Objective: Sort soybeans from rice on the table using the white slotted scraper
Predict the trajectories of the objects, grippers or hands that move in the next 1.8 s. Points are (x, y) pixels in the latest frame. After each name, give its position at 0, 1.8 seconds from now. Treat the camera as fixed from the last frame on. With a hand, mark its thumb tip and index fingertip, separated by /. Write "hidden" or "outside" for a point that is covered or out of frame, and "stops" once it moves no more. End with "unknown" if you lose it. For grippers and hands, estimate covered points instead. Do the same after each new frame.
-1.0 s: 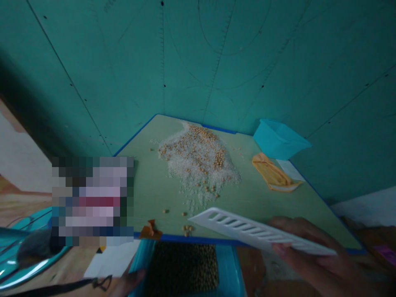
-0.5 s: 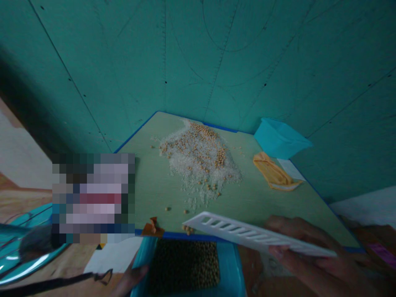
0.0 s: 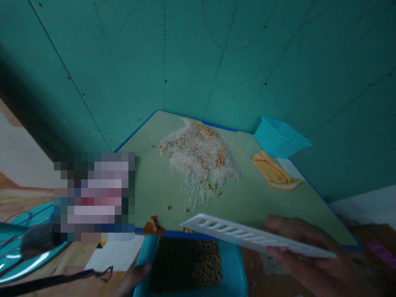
right hand: (275, 250)/(277, 258) (272, 247)/(263, 236)

